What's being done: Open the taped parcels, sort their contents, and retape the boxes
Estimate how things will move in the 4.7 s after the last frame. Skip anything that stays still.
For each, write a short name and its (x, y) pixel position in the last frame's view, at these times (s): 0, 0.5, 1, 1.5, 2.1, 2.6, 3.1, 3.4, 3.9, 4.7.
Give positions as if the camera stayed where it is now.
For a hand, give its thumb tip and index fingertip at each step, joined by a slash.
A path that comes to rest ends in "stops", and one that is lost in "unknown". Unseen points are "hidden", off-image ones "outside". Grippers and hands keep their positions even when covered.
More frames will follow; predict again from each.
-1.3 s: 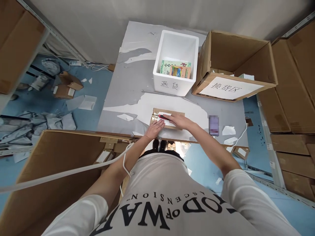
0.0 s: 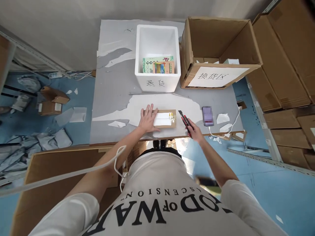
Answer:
red and black utility knife: (186, 122) (184, 127) (190, 131) (180, 125) (170, 99) (179, 109) (176, 131) (182, 111) (175, 103) (180, 118)
left hand: (160, 130)/(157, 111) (160, 128)/(158, 109) (161, 127)/(158, 108) (147, 111)/(148, 111) (154, 130)/(151, 126) (151, 119)/(148, 116) (155, 102)/(155, 102) (146, 114)/(145, 111) (144, 124)/(140, 120) (157, 126)/(150, 108)
right hand: (189, 126)/(189, 119) (186, 129)/(185, 122) (192, 136)/(191, 128) (179, 124)/(179, 122) (170, 98)/(170, 100) (179, 112)/(178, 112) (178, 132)/(176, 130) (182, 112)/(182, 113) (177, 104)/(177, 104) (182, 122)/(183, 115)

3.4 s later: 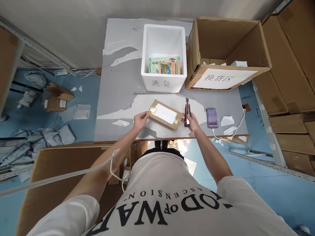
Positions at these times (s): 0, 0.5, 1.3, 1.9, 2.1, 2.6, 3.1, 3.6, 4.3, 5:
small brown cardboard parcel: (165, 115) (160, 116) (163, 115) (162, 116) (163, 117) (163, 119) (160, 120) (156, 121) (153, 117) (152, 124)
red and black utility knife: (187, 113) (180, 105) (186, 120) (187, 126) (188, 132) (190, 123) (186, 127) (182, 131) stops
left hand: (150, 114)/(149, 111) (148, 124)/(144, 120) (160, 127)/(155, 108) (161, 128)/(155, 110) (161, 128)/(155, 110) (160, 122)/(156, 110) (161, 132)/(164, 124) (158, 130)/(164, 125) (149, 126)/(149, 111) (155, 119)/(158, 121)
right hand: (186, 113)/(186, 114) (181, 106)/(181, 105) (186, 124)/(187, 116) (189, 131)/(186, 122) (189, 136)/(186, 127) (190, 129)/(193, 122) (171, 119)/(170, 109) (169, 111)/(167, 108) (165, 124)/(163, 121) (168, 119)/(167, 121)

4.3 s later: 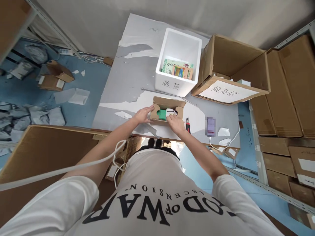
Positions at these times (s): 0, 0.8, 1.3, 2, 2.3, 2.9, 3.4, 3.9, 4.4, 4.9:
green and white product box: (163, 115) (163, 115) (163, 115) (163, 115) (163, 115) (163, 115) (163, 115) (163, 115) (171, 111) (170, 111)
crumpled packing paper: (171, 113) (171, 113) (171, 113) (167, 119) (167, 119) (171, 116) (146, 104) (131, 118) stops
left hand: (153, 122)/(155, 108) (161, 117)/(162, 119) (160, 129)/(155, 109) (158, 125)/(160, 114) (162, 124)/(159, 124) (169, 121)/(169, 115) (150, 103)/(146, 99) (132, 117)/(128, 115) (150, 116)/(144, 101) (157, 119)/(160, 121)
right hand: (169, 123)/(167, 120) (172, 119)/(171, 121) (175, 128)/(182, 113) (176, 121)/(171, 120) (173, 127)/(167, 123) (169, 118)/(166, 115) (147, 103)/(144, 96) (179, 105)/(177, 103) (163, 117)/(158, 110) (159, 116)/(157, 111)

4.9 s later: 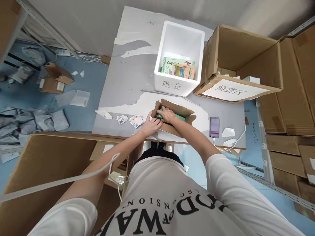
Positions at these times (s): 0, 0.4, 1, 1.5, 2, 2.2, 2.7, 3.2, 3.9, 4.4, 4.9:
small brown cardboard parcel: (172, 118) (170, 113) (170, 101) (175, 113) stops
green and white product box: (171, 116) (169, 108) (185, 135) (180, 140) (182, 142) (182, 141) (176, 140) (174, 138) (172, 134) (172, 128) (175, 138)
pink thermos bottle: hidden hidden hidden hidden (178, 131) (177, 131) (175, 131) (175, 132) (175, 129) (194, 120) (182, 114)
left hand: (158, 124)/(162, 125) (158, 121)/(162, 121) (158, 112)/(163, 103) (175, 130)/(174, 124) (175, 136)/(177, 132) (176, 140)/(174, 136) (178, 139)/(171, 128) (177, 138)/(170, 127) (173, 136)/(169, 123) (173, 130)/(163, 115) (179, 135)/(170, 117)
right hand: (161, 119)/(158, 113) (169, 113)/(168, 105) (180, 134)/(184, 128) (174, 137)/(177, 128) (187, 128)/(183, 123) (181, 130)/(177, 128) (177, 133)/(175, 129) (176, 138)/(175, 128) (177, 135)/(176, 124) (204, 125)/(203, 104) (199, 129)/(197, 119)

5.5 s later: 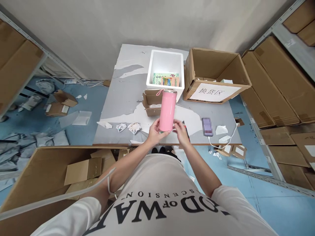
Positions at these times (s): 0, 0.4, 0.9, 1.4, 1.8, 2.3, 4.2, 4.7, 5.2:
pink thermos bottle: (168, 111) (170, 117) (175, 119) (169, 116) (175, 118) (175, 118) (183, 107) (174, 117) (166, 121)
left hand: (171, 132)/(164, 118) (173, 136)/(162, 121) (164, 133)/(173, 135) (170, 137)/(164, 130) (169, 137)/(168, 129) (169, 136)/(170, 131) (169, 135)/(159, 120) (167, 130)/(160, 118) (167, 130)/(162, 118)
right hand: (177, 121)/(172, 118) (175, 101)/(177, 100) (185, 100)/(181, 98) (182, 105)/(182, 94) (184, 102)/(182, 97) (190, 104)/(185, 92) (185, 110)/(189, 97) (174, 126)/(181, 114) (167, 126)/(166, 121)

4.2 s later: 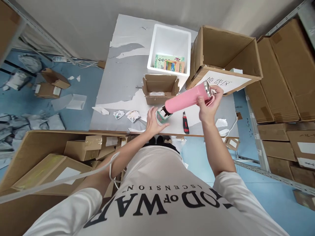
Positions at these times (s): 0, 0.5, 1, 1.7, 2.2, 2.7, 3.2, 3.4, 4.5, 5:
green and white product box: (163, 115) (162, 114) (164, 114) (166, 114) (166, 115) (165, 114) (164, 113) (164, 113) (244, 74) (243, 73)
pink thermos bottle: (188, 98) (177, 108) (167, 112) hidden hidden hidden hidden hidden hidden hidden
left hand: (169, 127)/(160, 110) (167, 121)/(161, 109) (167, 121)/(162, 108) (165, 122)/(164, 111) (166, 121)/(163, 110) (165, 121)/(164, 114) (164, 120)/(162, 102) (163, 120)/(160, 100) (157, 108)/(152, 97) (154, 104)/(147, 92)
right hand: (191, 101)/(196, 87) (177, 118)/(185, 105) (168, 117)/(167, 112) (169, 116)/(167, 116) (168, 121)/(169, 119) (171, 118)/(169, 107) (164, 120)/(160, 110) (163, 119)/(161, 110) (242, 68)/(245, 72) (243, 72)/(253, 67)

